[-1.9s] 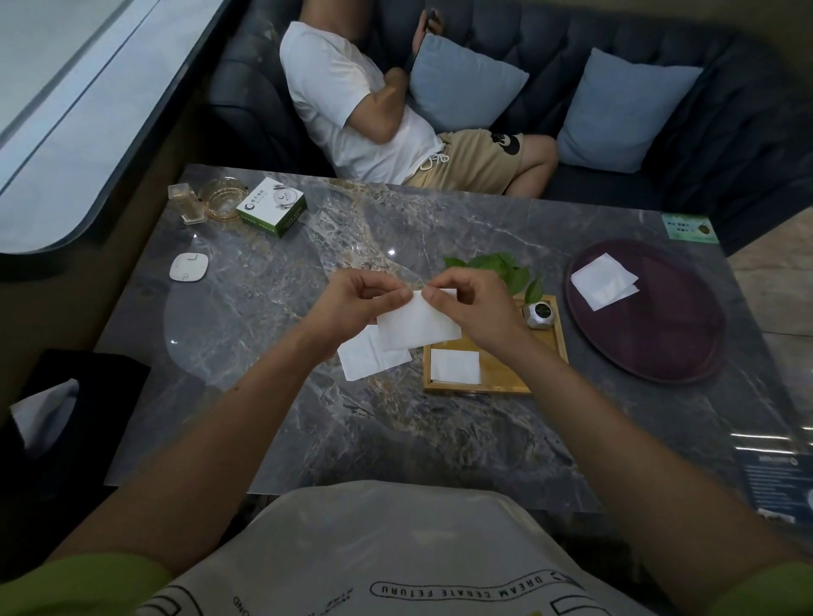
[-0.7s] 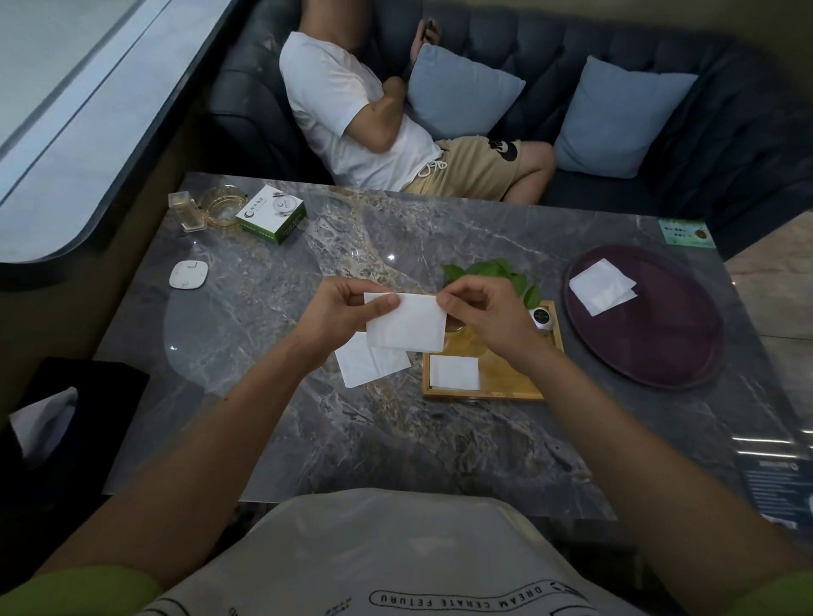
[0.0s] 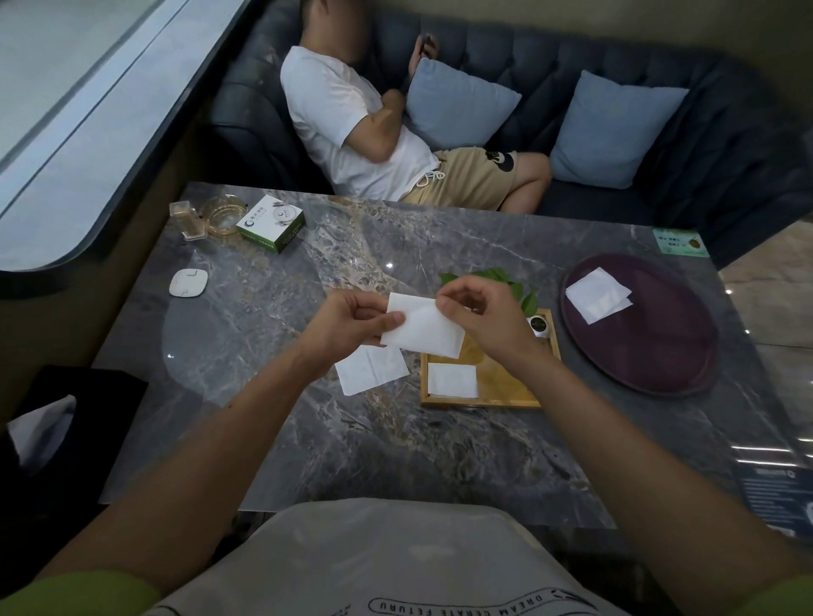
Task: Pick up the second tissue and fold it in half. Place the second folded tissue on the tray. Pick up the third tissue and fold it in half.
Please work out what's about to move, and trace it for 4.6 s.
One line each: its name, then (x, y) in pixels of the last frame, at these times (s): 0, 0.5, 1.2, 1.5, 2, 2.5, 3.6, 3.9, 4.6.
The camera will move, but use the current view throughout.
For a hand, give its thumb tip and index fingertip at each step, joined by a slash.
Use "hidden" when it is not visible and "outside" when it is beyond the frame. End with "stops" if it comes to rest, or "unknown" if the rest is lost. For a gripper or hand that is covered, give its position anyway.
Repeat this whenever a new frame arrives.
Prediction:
white paper tissue: (423, 325) (437, 327) (443, 343) (451, 359) (456, 375) (453, 380) (451, 385) (453, 385) (446, 390)
left hand: (399, 320)/(404, 313) (408, 327)/(411, 325) (421, 356)/(420, 352) (432, 371)/(425, 370) (437, 378)/(428, 377) (436, 385)/(429, 381) (431, 383)/(432, 374) (431, 384)/(432, 373) (373, 362)/(365, 358)
right hand: (436, 301)/(435, 298) (434, 309)/(437, 303) (465, 352)/(472, 348) (474, 366)/(477, 360) (474, 385)/(482, 374) (472, 386)/(480, 378) (465, 387)/(466, 372) (471, 391)/(474, 373) (426, 359)/(429, 350)

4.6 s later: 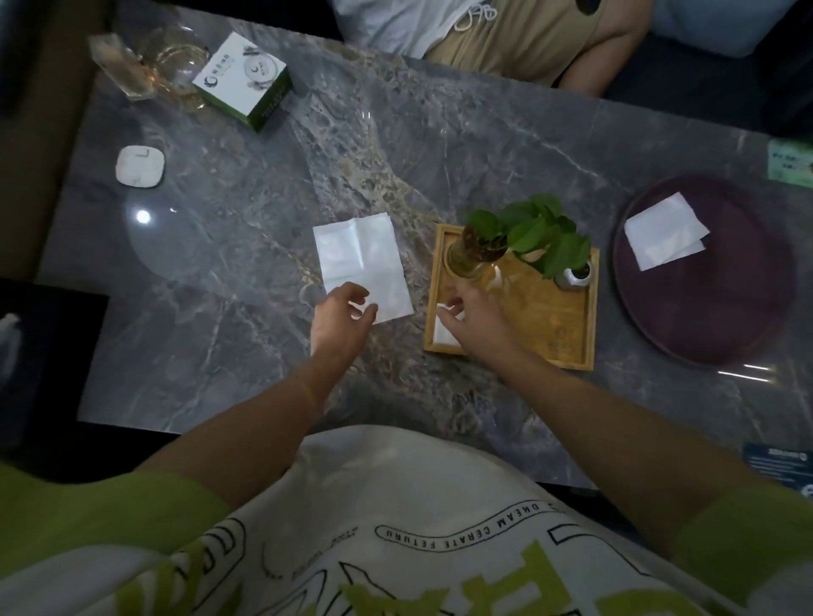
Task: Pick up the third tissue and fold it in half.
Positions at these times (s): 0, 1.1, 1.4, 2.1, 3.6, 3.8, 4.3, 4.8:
white paper tissue: (362, 265) (360, 270) (362, 272) (387, 305) (491, 328) (495, 327) (522, 295) (523, 311)
left hand: (371, 303)/(362, 295) (331, 276)/(325, 278) (335, 286)/(327, 286) (353, 304)/(349, 299) (449, 305)/(449, 296) (452, 305)/(457, 294) (463, 291)/(473, 281) (457, 273)/(480, 276)
right hand: (435, 307)/(439, 293) (391, 264)/(403, 256) (391, 269)/(392, 266) (415, 295)/(416, 289) (536, 332)/(538, 311) (541, 333)/(542, 308) (564, 320)/(573, 309) (575, 310)/(571, 297)

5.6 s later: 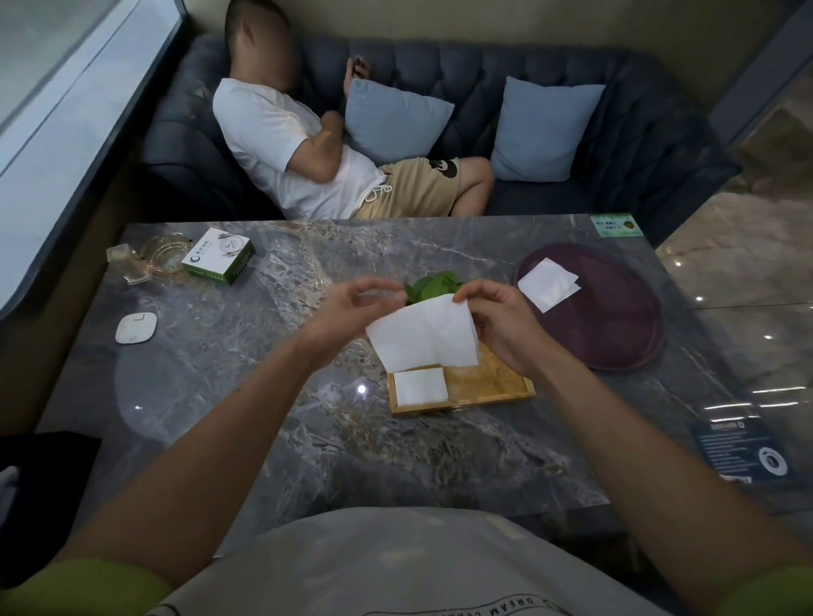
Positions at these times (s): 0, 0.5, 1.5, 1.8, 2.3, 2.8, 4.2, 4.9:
left hand: (404, 301)/(406, 296) (415, 311)/(411, 316) (408, 332)/(410, 319) (410, 329)/(412, 329) (395, 317)/(399, 313) (390, 320)/(390, 312) (381, 303)/(390, 308) (397, 311)/(392, 294)
right hand: (459, 305)/(455, 305) (438, 295)/(435, 297) (432, 301)/(432, 303) (429, 305)/(428, 302) (434, 327)/(430, 312) (442, 322)/(443, 305) (456, 305)/(443, 311) (420, 303)/(418, 303)

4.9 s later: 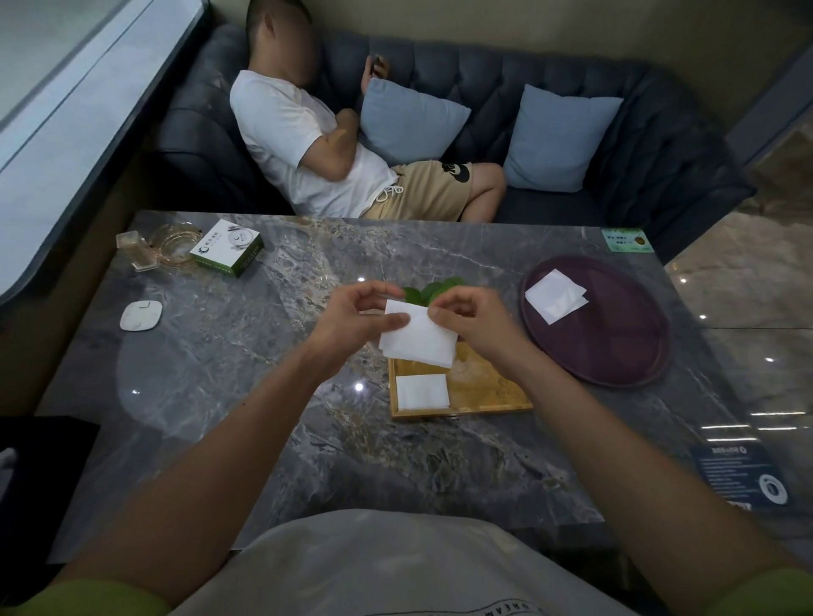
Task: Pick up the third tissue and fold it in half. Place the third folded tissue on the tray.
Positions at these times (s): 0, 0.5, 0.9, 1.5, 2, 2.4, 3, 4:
white paper tissue: (418, 335) (417, 337) (420, 331) (405, 317) (391, 333) (404, 358) (419, 386) (422, 390)
left hand: (406, 317)/(402, 299) (400, 312)/(406, 313) (395, 309)/(401, 309) (381, 322)/(385, 316) (369, 343)/(368, 335) (384, 369)/(380, 364) (403, 395)/(392, 388) (405, 399)/(403, 387)
right hand: (429, 310)/(428, 310) (428, 311)/(428, 312) (433, 308)/(432, 305) (419, 323)/(422, 309) (408, 338)/(412, 332) (424, 361)/(423, 359) (436, 389)/(444, 383) (434, 398)/(436, 384)

